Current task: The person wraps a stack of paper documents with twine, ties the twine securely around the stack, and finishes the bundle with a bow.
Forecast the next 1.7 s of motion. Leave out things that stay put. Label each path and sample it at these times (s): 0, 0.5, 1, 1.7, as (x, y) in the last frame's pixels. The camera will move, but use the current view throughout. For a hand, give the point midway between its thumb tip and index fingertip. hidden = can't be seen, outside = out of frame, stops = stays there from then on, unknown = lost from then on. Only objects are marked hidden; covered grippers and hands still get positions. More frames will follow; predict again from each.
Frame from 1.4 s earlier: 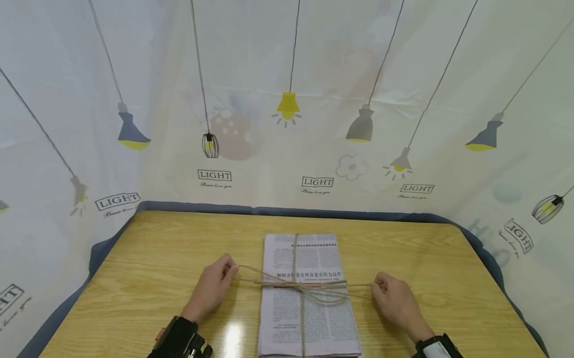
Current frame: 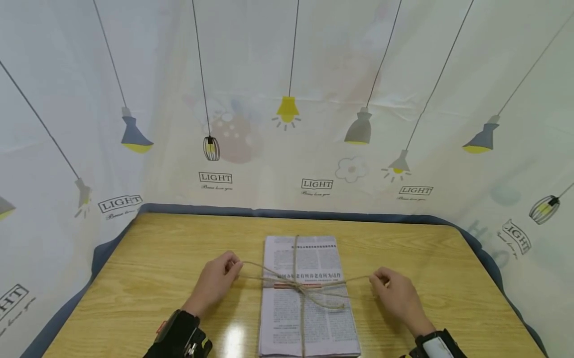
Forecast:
left hand: (245, 261) (251, 261) (258, 259) (253, 257)
right hand: (367, 273) (355, 280) (345, 287) (352, 287)

